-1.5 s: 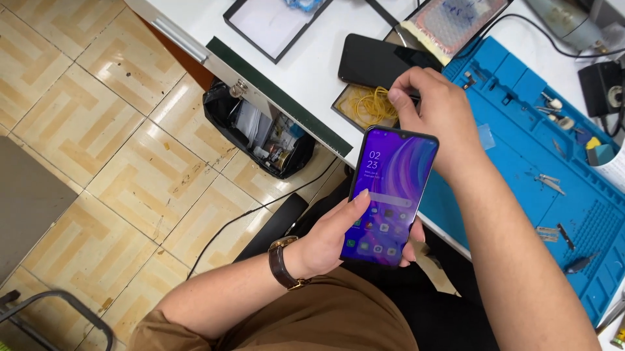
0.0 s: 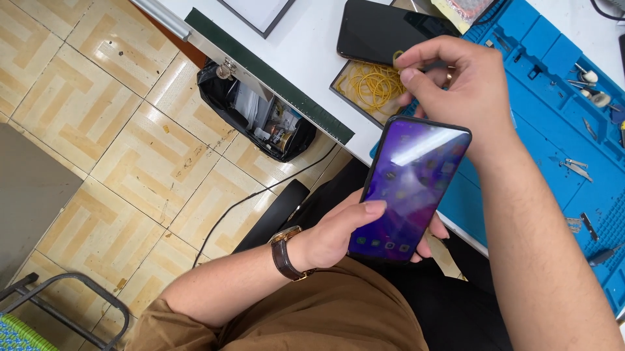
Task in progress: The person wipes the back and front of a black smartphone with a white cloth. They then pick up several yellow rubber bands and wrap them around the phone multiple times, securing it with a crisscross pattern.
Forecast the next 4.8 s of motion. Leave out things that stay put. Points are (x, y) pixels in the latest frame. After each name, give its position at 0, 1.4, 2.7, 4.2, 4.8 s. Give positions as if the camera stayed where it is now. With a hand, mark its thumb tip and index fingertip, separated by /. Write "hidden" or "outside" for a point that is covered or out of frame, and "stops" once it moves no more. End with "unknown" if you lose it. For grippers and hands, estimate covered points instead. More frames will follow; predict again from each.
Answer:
black smartphone: (408, 189) (461, 274) (505, 325) (453, 255) (572, 329)
yellow rubber band: (398, 59) (554, 261) outside (530, 316) (576, 314)
left hand: (386, 203)/(436, 208) (441, 234)/(494, 299) (521, 307)/(544, 304) (458, 259)/(462, 216) (530, 321)/(579, 318)
right hand: (404, 72)/(400, 69) (539, 252)/(502, 230) outside outside outside

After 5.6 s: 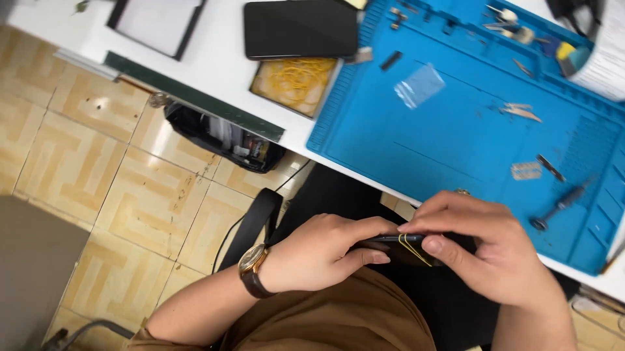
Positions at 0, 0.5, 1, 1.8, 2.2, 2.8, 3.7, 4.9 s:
black smartphone: (400, 250) (297, 178) (272, 161) (383, 221) (418, 284) (437, 232) (396, 269) (345, 220)
yellow rubber band: (414, 250) (304, 159) (273, 123) (362, 183) (367, 291) (407, 281) (347, 280) (304, 257)
yellow rubber band: hidden hidden (336, 39) (438, 274) (455, 271) (477, 273) (382, 271) (341, 223)
left hand: (384, 258)/(394, 240) (284, 180)/(279, 142) (263, 155)/(270, 120) (371, 218)/(382, 178) (392, 285)/(400, 278) (421, 240)/(427, 228) (366, 273)/(370, 261) (323, 235)/(324, 208)
right hand: (424, 240)/(403, 229) (304, 99)/(318, 94) (347, 56)/(349, 58) (432, 267)/(424, 290) (456, 265)/(450, 279) outside (442, 234)/(407, 235) (368, 84)/(372, 82)

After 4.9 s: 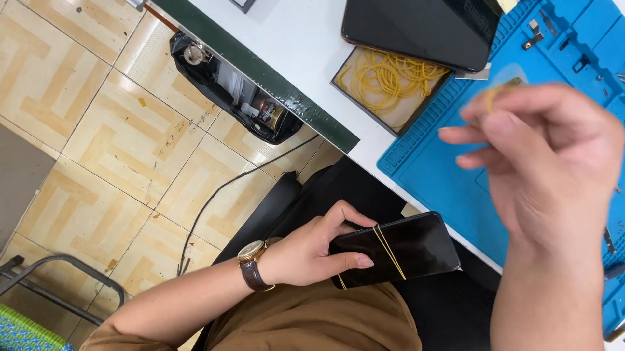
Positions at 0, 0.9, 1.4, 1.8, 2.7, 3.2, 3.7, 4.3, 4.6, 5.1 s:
black smartphone: (394, 251) (447, 324) (455, 321) (465, 302) outside (433, 282) (322, 193) (329, 183) (337, 192) (353, 204)
yellow rubber band: (341, 281) hidden hidden (448, 345) outside (427, 292) (324, 238) (321, 227) (330, 235) (345, 247)
yellow rubber band: (390, 253) (438, 322) (452, 317) (466, 312) hidden hidden (329, 202) (335, 192) (343, 198) (360, 212)
yellow rubber band: (498, 93) (465, 329) (439, 316) (484, 317) outside (438, 284) (319, 165) (332, 156) (341, 162) (358, 175)
yellow rubber band: hidden hidden hidden hidden hidden hidden hidden (431, 57) (414, 69) (455, 68)
left hand: (367, 262)/(369, 228) (409, 311)/(451, 316) (461, 330)/(470, 324) (473, 284)/(448, 277) outside (436, 285)/(430, 265) (308, 172)/(310, 148) (317, 160)/(323, 141) (328, 166)/(334, 144) (346, 179)/(351, 150)
right hand: (488, 113)/(491, 110) (458, 333)/(461, 323) (437, 342)/(459, 347) outside outside (556, 299)/(512, 281) (405, 101)/(406, 79) (428, 70)/(433, 69) (430, 71)/(427, 69) (444, 75)/(454, 76)

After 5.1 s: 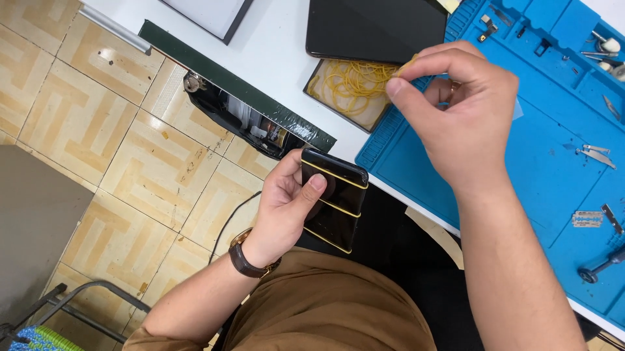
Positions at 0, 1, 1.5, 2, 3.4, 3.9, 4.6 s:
black smartphone: (332, 201) (381, 236) (278, 148) (436, 268) (293, 218) (335, 224) (411, 260)
yellow rubber band: (327, 241) (373, 264) (342, 248) (437, 338) (257, 271) (288, 268) (387, 305)
yellow rubber band: (339, 208) (388, 246) (276, 152) (439, 269) (285, 240) (320, 244) (400, 277)
yellow rubber band: (334, 175) (384, 223) (215, 64) (437, 214) (317, 183) (361, 189) (426, 223)
yellow rubber band: (400, 70) (385, 236) (329, 227) (439, 274) (317, 206) (352, 223) (398, 255)
yellow rubber band: hidden hidden hidden hidden hidden (356, 59) (540, 303)
left hand: (321, 179)/(327, 153) (371, 224)/(370, 200) (217, 122)/(240, 89) (422, 225)/(430, 200) (285, 229)/(319, 234) (358, 259)/(320, 269) (389, 233)/(439, 262)
right hand: (393, 78)/(399, 77) (357, 274)/(378, 261) (426, 331)/(402, 317) (454, 305)/(438, 297) (364, 91)/(355, 72) (380, 73)/(381, 72) (542, 333)/(546, 283)

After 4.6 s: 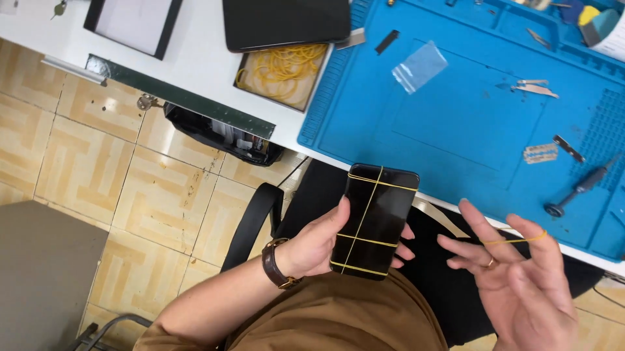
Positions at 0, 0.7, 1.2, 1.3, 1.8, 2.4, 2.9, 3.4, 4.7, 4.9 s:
black smartphone: (375, 221) (405, 248) (406, 251) (404, 245) (423, 236) (418, 228) (417, 224) (422, 225) (413, 230) (428, 241)
yellow rubber band: (358, 269) (386, 295) (384, 296) (383, 290) (401, 285) (399, 280) (400, 275) (397, 273) (386, 277) (397, 286)
yellow rubber band: (367, 240) (396, 267) (394, 269) (396, 263) (413, 256) (408, 248) (408, 243) (414, 244) (398, 250) (413, 260)
yellow rubber band: (383, 183) (421, 210) (424, 217) (424, 208) (440, 198) (434, 190) (429, 183) (435, 185) (432, 198) (451, 211)
yellow rubber band: (362, 219) (395, 246) (398, 249) (395, 244) (412, 234) (407, 228) (406, 223) (412, 224) (403, 230) (418, 239)
yellow rubber band: (508, 239) (546, 271) (498, 261) (485, 262) (516, 278) (447, 272) (460, 264) (416, 286) (450, 255) (494, 253)
left hand: (346, 198)/(407, 220) (377, 222)/(434, 250) (382, 223)/(414, 231) (381, 214)/(411, 218) (398, 204)/(452, 245) (390, 200)/(445, 236) (388, 197)/(447, 228) (396, 197)/(451, 226) (389, 207)/(413, 215) (408, 212)/(453, 243)
right hand: (515, 269)/(511, 218) (516, 291)/(529, 239) (437, 277)/(465, 235) (428, 285)/(445, 243) (486, 288)/(488, 253) (434, 277)/(438, 233) (457, 264)/(444, 240) (419, 295)/(398, 264) (443, 265)/(435, 236) (486, 264)/(486, 230)

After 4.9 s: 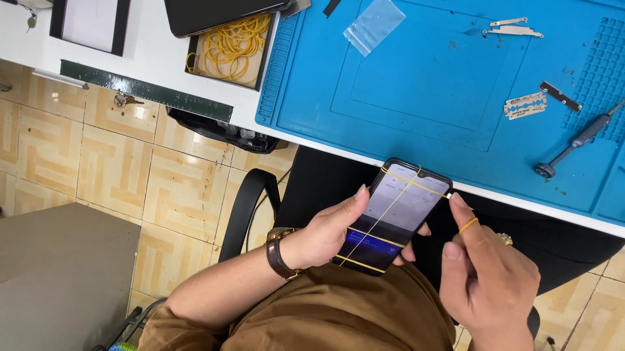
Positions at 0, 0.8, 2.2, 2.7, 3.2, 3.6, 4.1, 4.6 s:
black smartphone: (392, 216) (408, 228) (305, 207) (265, 177) (279, 172) (296, 175) (295, 182) (293, 184)
yellow rubber band: (359, 264) (375, 269) (290, 252) (251, 228) (255, 221) hidden hidden hidden
yellow rubber band: (376, 237) (397, 254) (309, 233) (264, 201) (269, 201) hidden hidden hidden
yellow rubber band: (415, 183) (427, 209) (323, 173) (266, 140) (286, 150) (300, 177) (302, 186) (300, 185)
yellow rubber band: (382, 215) (413, 214) (318, 184) (250, 154) (272, 153) hidden hidden hidden
yellow rubber band: (468, 225) (455, 256) (322, 220) (269, 180) (284, 179) hidden hidden hidden
yellow rubber band: hidden hidden hidden hidden (233, 29) (249, 27) (222, 34) (177, 30)
left hand: (365, 188)/(424, 217) (404, 231)/(386, 233) (308, 203)/(312, 194) (252, 165)/(269, 142) (263, 170)/(276, 157) (280, 187)/(286, 169) (284, 192)/(286, 168) (283, 194)/(283, 173)
right hand: (459, 238)/(459, 200) (440, 263)/(447, 204) (330, 175)/(317, 154) (262, 58)/(260, 48) (242, 19)/(241, 18) (262, 23)/(268, 23) (231, 28)/(231, 28) (186, 46)/(205, 63)

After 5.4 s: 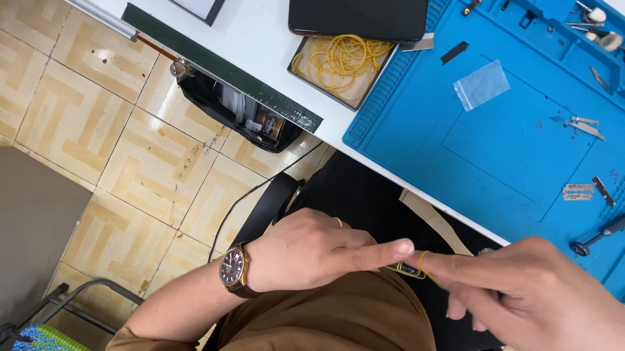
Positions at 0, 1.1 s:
black smartphone: (400, 267) (304, 159)
yellow rubber band: (422, 261) (261, 120)
left hand: (358, 244)/(401, 244) (290, 169)/(243, 121)
right hand: (457, 278)/(406, 253) (361, 284)/(345, 215)

